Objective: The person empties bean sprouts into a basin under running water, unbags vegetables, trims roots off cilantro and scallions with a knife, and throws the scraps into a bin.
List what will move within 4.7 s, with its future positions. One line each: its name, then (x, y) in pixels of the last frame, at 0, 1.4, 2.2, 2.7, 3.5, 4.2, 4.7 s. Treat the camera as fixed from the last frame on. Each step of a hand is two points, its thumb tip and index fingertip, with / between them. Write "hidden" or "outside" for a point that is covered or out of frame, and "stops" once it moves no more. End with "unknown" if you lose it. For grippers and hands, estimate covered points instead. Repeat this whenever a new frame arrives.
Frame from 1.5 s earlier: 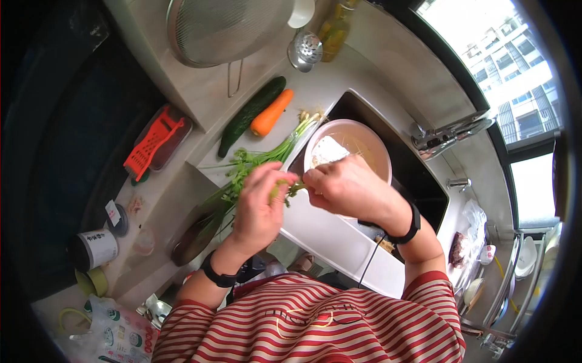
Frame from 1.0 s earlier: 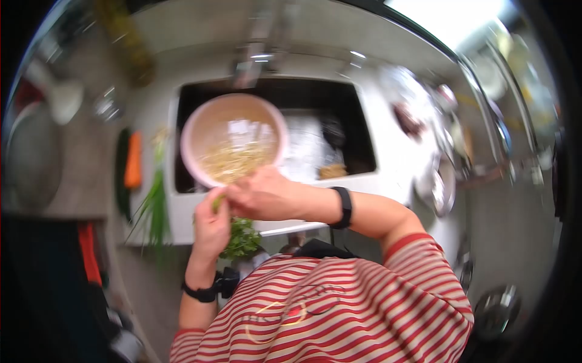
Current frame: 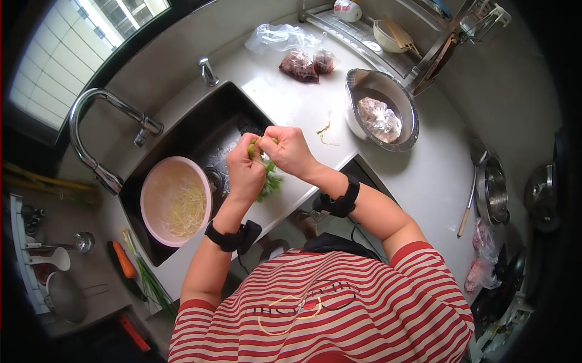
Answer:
bunch of cilantro: (268, 177) (267, 109) stops
bunch of scallions: (147, 275) (147, 275) (150, 245) (171, 211) (189, 189) (179, 217) (170, 203)
thin clear plastic tie: hidden hidden (140, 228) (168, 197) (192, 164) hidden hidden
left hand: (257, 140)/(260, 142) (197, 171)/(183, 157) (142, 236)/(149, 228) (183, 209)/(181, 198) (200, 187)/(193, 177) (201, 195)/(196, 192) (194, 198)/(196, 195)
right hand: (266, 134)/(273, 143) (286, 124)/(281, 116) (151, 227)/(141, 217) (175, 203)/(166, 190) (197, 165)/(202, 161) (209, 181)/(203, 178) (216, 167)/(223, 170)

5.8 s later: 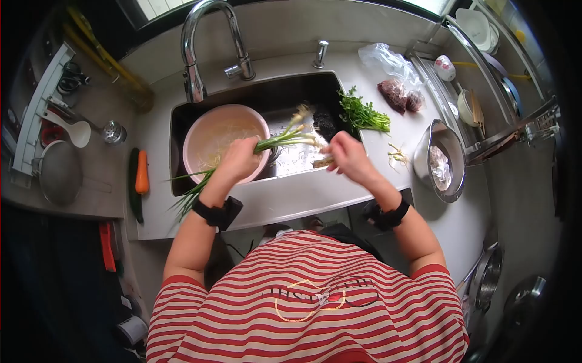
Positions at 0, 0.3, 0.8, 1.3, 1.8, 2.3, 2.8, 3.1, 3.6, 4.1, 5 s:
bunch of scallions: (252, 149) (257, 140) (271, 145) (270, 153) (232, 145) (231, 143) (267, 160) (267, 163) (263, 172) (166, 213) (147, 219)
thin clear plastic tie: hidden (266, 123) (345, 124) (370, 139) (391, 154) (409, 168) (414, 172) (414, 172) (414, 172) hidden hidden
left hand: (263, 150)/(257, 148) (267, 144)/(264, 145) (267, 152)/(266, 148) (281, 145)/(283, 144) (231, 142)/(232, 142) (225, 152)/(220, 148) (265, 164)/(260, 160) (264, 168)/(260, 165) (261, 176)/(257, 171) (171, 213)/(165, 211) (160, 215)/(149, 210)
right hand: (329, 146)/(330, 149) (340, 150)/(338, 155) (384, 123)/(380, 125) (322, 144)/(329, 140) (381, 136)/(381, 136) (423, 141)/(422, 139) unknown

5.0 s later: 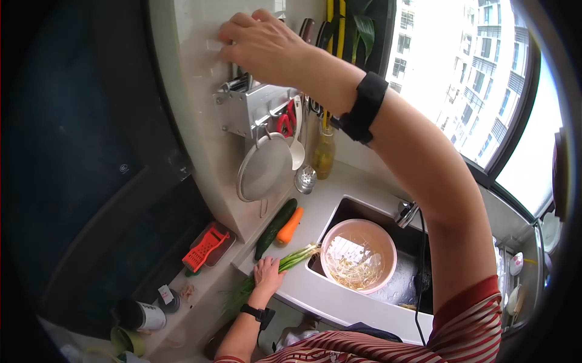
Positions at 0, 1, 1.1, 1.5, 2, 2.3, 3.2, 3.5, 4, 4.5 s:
bunch of scallions: (277, 267) (273, 268) (272, 268) (283, 265) (291, 271) (297, 272) (297, 272) (290, 271) (304, 292) (305, 293)
small steel knife: hidden hidden hidden (386, 252) (385, 297) (364, 308) (342, 304) (345, 305) (348, 308) (342, 312)

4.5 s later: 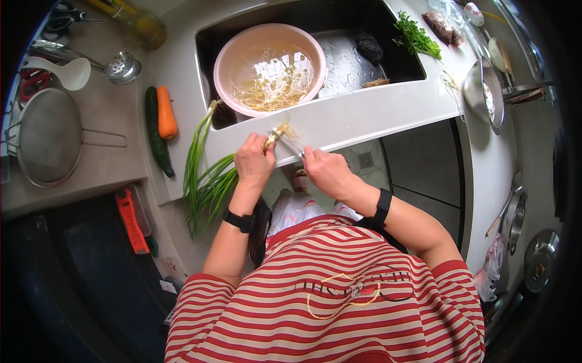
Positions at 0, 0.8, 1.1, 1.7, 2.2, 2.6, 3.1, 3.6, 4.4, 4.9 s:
bunch of scallions: (227, 168) (195, 154) (195, 151) (233, 168) (231, 168) (228, 166) (232, 167) (234, 169) stops
left hand: (273, 141)/(267, 140) (213, 121)/(204, 118) (213, 120)/(207, 118) (260, 154)/(264, 144) (261, 150)/(267, 142) (255, 138)/(255, 139) (264, 138)/(265, 131) (266, 143)/(268, 132) (274, 145)/(275, 134) (274, 145)/(272, 137)
right hand: (310, 159)/(312, 155) (308, 154)/(314, 149) (309, 152)/(316, 149) (313, 154)/(314, 147) (305, 150)/(310, 147) (310, 153)/(310, 146) (303, 150)/(311, 151) (311, 152)/(318, 149) (310, 146)/(316, 144) (314, 153)/(307, 135)

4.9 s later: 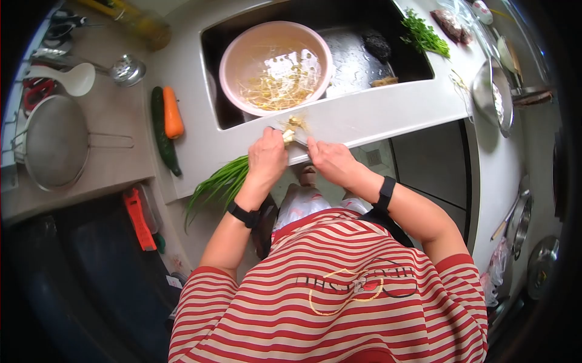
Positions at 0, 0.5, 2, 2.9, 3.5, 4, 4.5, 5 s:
bunch of scallions: (243, 166) (204, 157) (192, 155) stops
small steel knife: (300, 141) (297, 134) (328, 79) (272, 53) (225, 19) hidden hidden hidden
clump of scallion root trimmings: (296, 122) (296, 122) (256, 139) hidden hidden hidden hidden hidden
left hand: (279, 146)/(277, 138) (207, 109)/(210, 111) (259, 124)/(258, 120) (321, 109)/(322, 103) (313, 118)/(312, 115) (279, 141)/(280, 135) stops
right hand: (319, 154)/(313, 136) (312, 148)/(314, 142) (345, 89)/(346, 97) (282, 53)/(286, 58) outside unknown

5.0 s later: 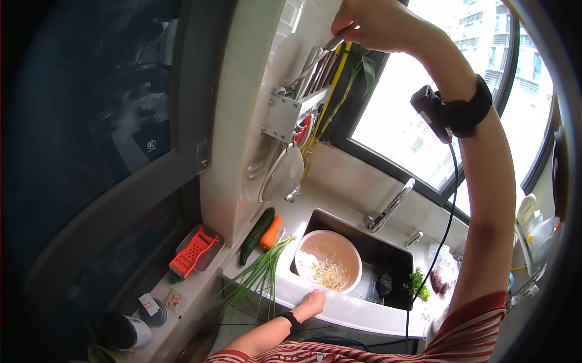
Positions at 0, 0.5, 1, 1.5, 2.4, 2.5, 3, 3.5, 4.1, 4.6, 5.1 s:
small steel knife: (324, 51) (348, 195) (343, 226) (381, 103) (335, 46) (333, 48) (314, 57) hidden hidden hidden hidden
clump of scallion root trimmings: hidden (306, 255) (310, 245) (305, 270) (263, 290) (258, 291) (254, 291) (235, 298) outside outside outside
left hand: (318, 299)/(320, 297) (307, 243)/(311, 240) (309, 226)/(313, 227) (309, 254)/(311, 255) (262, 276)/(263, 276) (260, 277)/(261, 276) (256, 276)/(257, 276) (232, 282)/(235, 284) (247, 362)/outside outside (220, 362)/(222, 362)
right hand: (351, 32)/(346, 33) (376, 195)/(373, 195) (366, 226)/(363, 224) (396, 107)/(392, 96) (361, 34)/(355, 35) (352, 33)/(344, 28) (329, 34)/(333, 35) (352, 149)/(351, 141) (298, 347)/(295, 344) (255, 339)/(257, 337) (237, 331)/(236, 327)

